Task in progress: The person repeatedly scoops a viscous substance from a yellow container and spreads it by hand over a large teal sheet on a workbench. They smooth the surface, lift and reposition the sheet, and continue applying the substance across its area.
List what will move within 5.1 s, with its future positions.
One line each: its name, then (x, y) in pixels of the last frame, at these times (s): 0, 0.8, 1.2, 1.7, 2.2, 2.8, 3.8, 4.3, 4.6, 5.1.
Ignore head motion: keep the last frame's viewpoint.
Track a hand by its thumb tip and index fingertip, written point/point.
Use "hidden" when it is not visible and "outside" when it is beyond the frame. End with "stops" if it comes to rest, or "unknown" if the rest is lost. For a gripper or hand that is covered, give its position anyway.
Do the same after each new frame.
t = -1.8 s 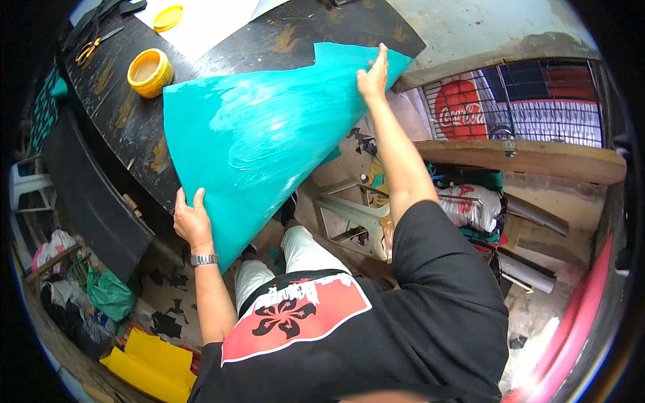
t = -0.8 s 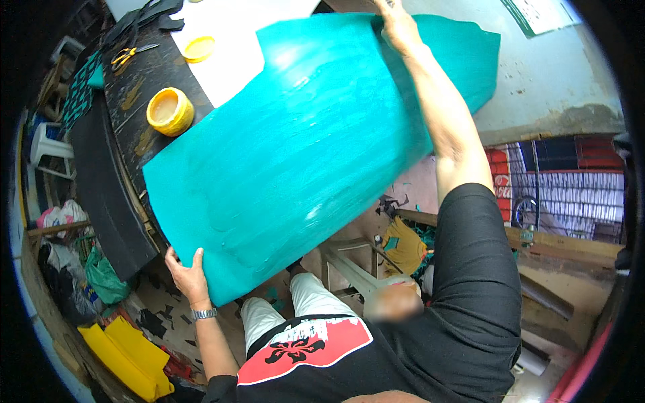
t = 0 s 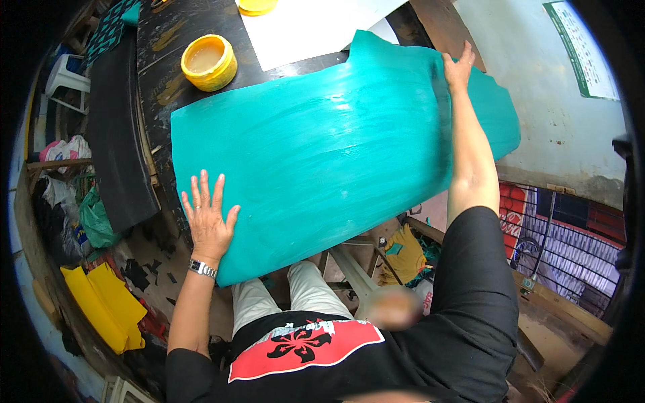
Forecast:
large teal sheet: (333, 151) (285, 174) (292, 168) (304, 164) (308, 165) (294, 183) (312, 174) (299, 170) (301, 168) (303, 174)
left hand: (236, 206)/(220, 176) (248, 201)/(223, 171) (251, 203)/(225, 171) (251, 208)/(224, 172) (252, 230)/(227, 200) (252, 246)/(227, 216) (245, 242)/(206, 231) (246, 243)/(209, 233) (246, 244)/(208, 233) (239, 243)/(204, 234)
right hand: (442, 50)/(463, 35) (224, 76)/(238, 52) (233, 73)/(252, 84) unknown

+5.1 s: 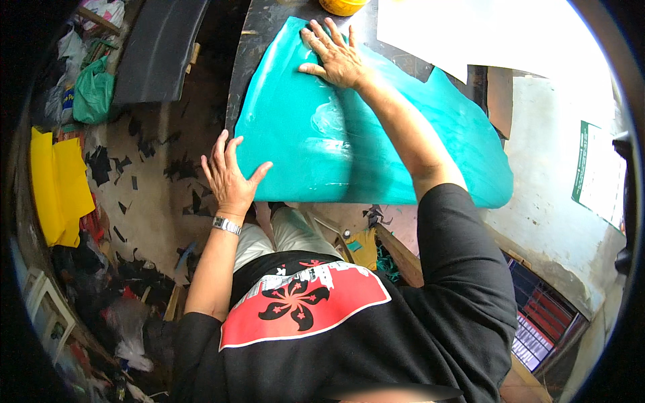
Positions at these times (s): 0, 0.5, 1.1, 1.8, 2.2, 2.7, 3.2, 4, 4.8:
large teal sheet: (365, 131) (368, 129) (375, 124) (371, 127) (371, 130) (368, 137) (366, 143) (369, 140) (380, 135)
left hand: (269, 162)/(237, 137) (242, 151)/(238, 133) (239, 150)/(236, 134) (238, 150)/(236, 134) (238, 151)/(236, 135) (240, 149)/(237, 134) (241, 147)/(238, 131) stops
right hand: (298, 73)/(301, 31) (271, 192)/(250, 157) (299, 154)/(291, 105) (288, 178)/(268, 132) (321, 118)/(335, 78) (332, 108)/(339, 70) (301, 213)/(286, 172) (299, 173)/(329, 135) (297, 85)/(311, 65)

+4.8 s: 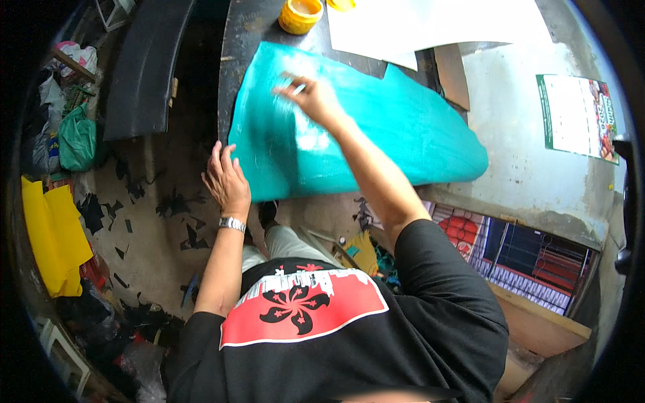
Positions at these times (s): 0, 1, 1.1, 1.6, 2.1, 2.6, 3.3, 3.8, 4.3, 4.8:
large teal sheet: (351, 126) (332, 152) (334, 143) (331, 153) (335, 152) (336, 150) (334, 156) stops
left hand: (236, 159)/(231, 146) (236, 162)/(231, 148) (237, 158)/(232, 145) (251, 184)/(223, 147) (249, 178)/(229, 158) (248, 180)/(233, 163) (245, 179)/(234, 165) (237, 188)/(220, 173) (229, 184)/(222, 189) (223, 177)/(220, 183)
right hand: (273, 96)/(281, 79) (290, 118)/(270, 102) (286, 191)/(290, 161) (276, 192)/(280, 150) (262, 200)/(244, 149) (245, 151)/(244, 111) (263, 189)/(259, 171) (269, 199)/(267, 159) (243, 189)/(228, 161) (276, 201)/(306, 173)

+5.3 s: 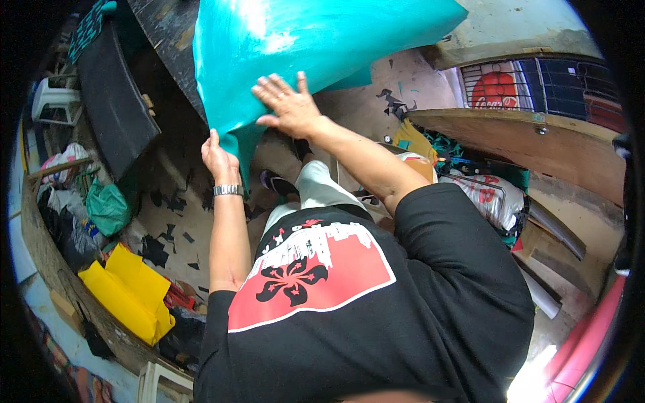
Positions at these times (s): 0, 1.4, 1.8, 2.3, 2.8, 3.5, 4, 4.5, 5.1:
large teal sheet: (297, 45) (311, 41) (319, 16) (309, 31) (295, 52) (312, 38) (320, 14) (290, 31) (276, 38)
left hand: (210, 128)/(212, 132) (198, 159)/(203, 158) (201, 169)/(200, 174) (194, 187)/(197, 194) (183, 181)/(187, 180) (249, 49)/(245, 38) (268, 38)/(263, 20) (273, 29)/(263, 20) (255, 31)/(251, 20)
right hand: (259, 124)/(254, 90) (430, 11)/outside outside outside outside outside outside outside outside

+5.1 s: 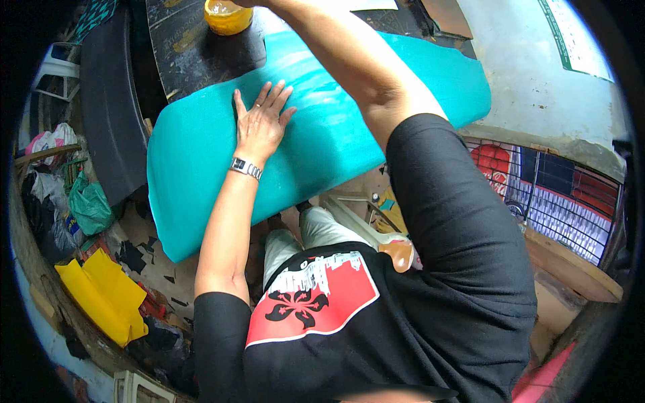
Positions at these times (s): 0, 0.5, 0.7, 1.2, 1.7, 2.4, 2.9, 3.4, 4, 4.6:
large teal sheet: (312, 126) (322, 118) (327, 120) (340, 113) (343, 107) (346, 113) (342, 115) (330, 110) (333, 99) (376, 103)
left hand: (291, 109)/(288, 89) (282, 104)/(286, 88) (281, 101)/(283, 89) (261, 89)/(265, 81) (256, 95)/(259, 83) (252, 93)/(255, 84) (252, 89)/(252, 66) (244, 84)/(245, 61) (218, 90)/(206, 83) (206, 94)/(192, 86)
right hand: outside (348, 100)/(367, 73) unknown

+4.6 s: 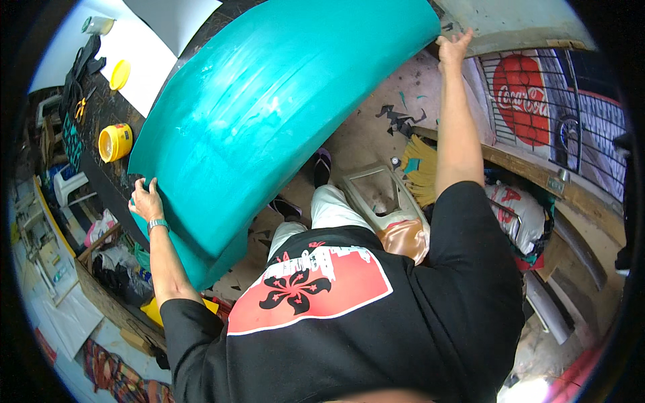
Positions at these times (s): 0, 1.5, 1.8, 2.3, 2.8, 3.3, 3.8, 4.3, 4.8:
large teal sheet: (257, 111) (254, 119) (263, 107) (261, 97) (241, 107) (211, 162) (221, 168) (222, 174) (211, 189)
left hand: (154, 180)/(144, 180) (157, 173)/(149, 175) (163, 161)/(157, 164) (174, 95)/(165, 96) (177, 81)/(164, 77) (163, 182)/(147, 165) (156, 174)/(141, 159) (155, 173)/(140, 158) (158, 168)/(141, 152)
right hand: (434, 39)/(468, 29) outside (484, 21)/(497, 0) outside (250, 179)/(227, 141) (243, 155)/(237, 117) (242, 201)/(245, 169) (237, 204)/(238, 169) (214, 232)/(213, 201)

